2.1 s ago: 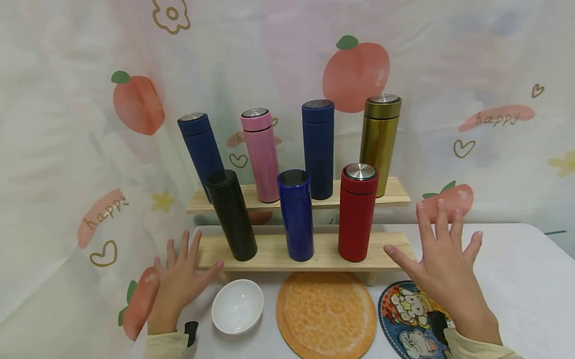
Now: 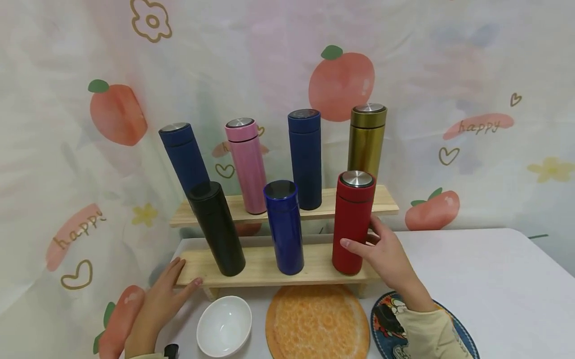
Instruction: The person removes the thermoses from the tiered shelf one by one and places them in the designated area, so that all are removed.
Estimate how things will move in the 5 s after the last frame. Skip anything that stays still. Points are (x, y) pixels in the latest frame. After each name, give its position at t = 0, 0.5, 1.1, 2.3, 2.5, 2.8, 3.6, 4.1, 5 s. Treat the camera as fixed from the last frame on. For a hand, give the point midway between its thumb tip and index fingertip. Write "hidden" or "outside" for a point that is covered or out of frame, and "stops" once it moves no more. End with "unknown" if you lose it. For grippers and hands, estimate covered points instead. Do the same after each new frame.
red thermos: (352, 223) (388, 214) (432, 213) (418, 225) (416, 220) (414, 214) (423, 223) stops
right hand: (360, 223) (394, 213) (436, 214) (424, 224) (422, 220) (420, 212) (450, 190) (404, 182) (306, 218)

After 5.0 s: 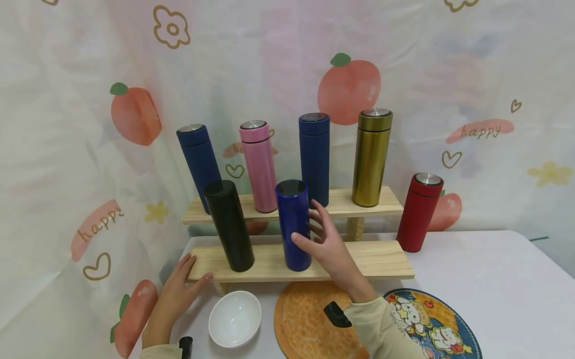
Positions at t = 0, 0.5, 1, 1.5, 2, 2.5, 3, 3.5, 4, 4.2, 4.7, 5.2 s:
glossy royal blue thermos: (295, 225) (294, 226) (298, 228) (321, 228) (359, 228) (403, 228) (441, 232) (462, 231) (470, 225) (467, 222) (463, 214) (459, 213)
right hand: (315, 216) (306, 222) (311, 223) (336, 222) (373, 221) (414, 223) (450, 225) (471, 225) (480, 218) (478, 215) (474, 209) (469, 210)

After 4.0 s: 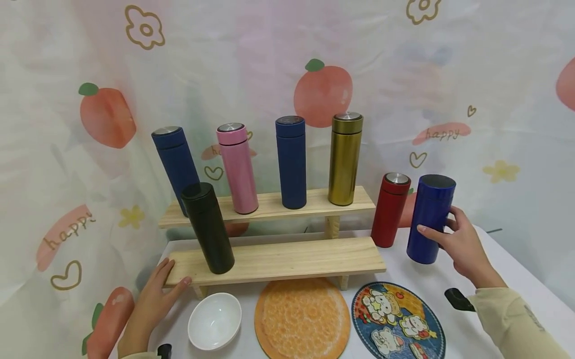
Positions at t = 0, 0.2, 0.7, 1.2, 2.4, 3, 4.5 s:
glossy royal blue thermos: (429, 219) (428, 217) (424, 210) (420, 208) (402, 210) stops
right hand: (442, 213) (440, 210) (437, 205) (433, 205) (458, 170) (407, 176) (250, 222)

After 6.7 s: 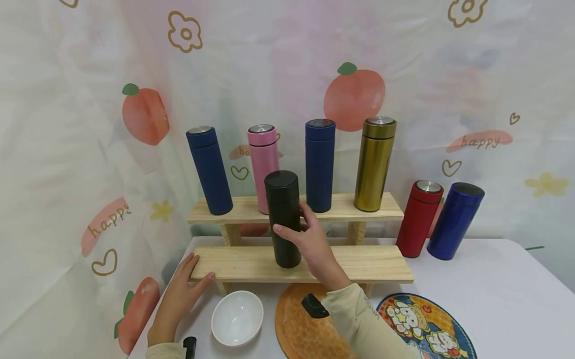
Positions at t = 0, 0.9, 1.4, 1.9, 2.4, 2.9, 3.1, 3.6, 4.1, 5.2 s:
black thermos: (285, 219) (336, 214) (372, 213) (416, 217) (454, 221) (488, 220) (498, 221) (505, 226) (500, 219) (495, 214)
right hand: (294, 212) (348, 205) (383, 202) (424, 207) (464, 209) (494, 209) (505, 212) (519, 217) (513, 215) (510, 209)

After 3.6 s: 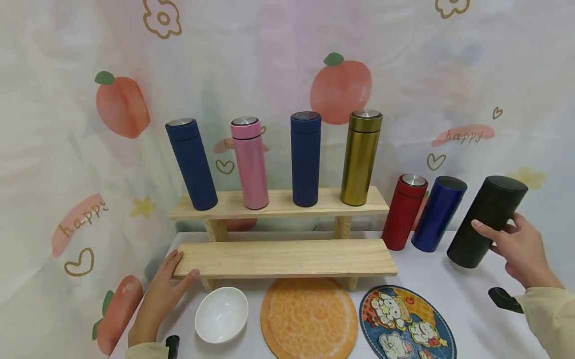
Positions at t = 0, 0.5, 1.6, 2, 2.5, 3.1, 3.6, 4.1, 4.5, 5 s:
black thermos: (485, 221) (480, 213) (475, 209) (488, 213) stops
gold thermos: (360, 159) (360, 159) (360, 159) (360, 159) (360, 159) (360, 159) (360, 159) (366, 164) (393, 166) (422, 177)
right hand: (499, 211) (493, 209) (491, 203) (516, 177) (501, 144) (399, 149) (370, 151) (376, 155) (401, 157) (430, 167)

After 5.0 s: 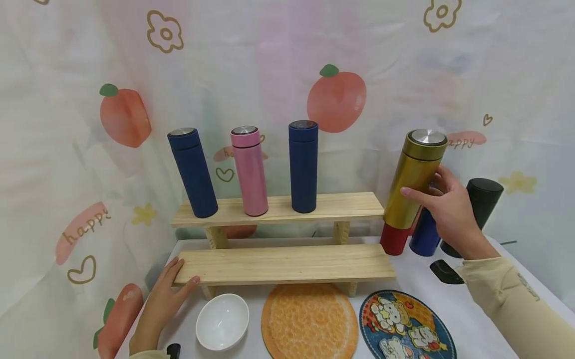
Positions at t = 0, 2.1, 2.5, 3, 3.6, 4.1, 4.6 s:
gold thermos: (414, 179) (414, 240) (415, 241) (411, 235) stops
right hand: (423, 171) (426, 234) (427, 233) (456, 200) (440, 181) (383, 182) (345, 173)

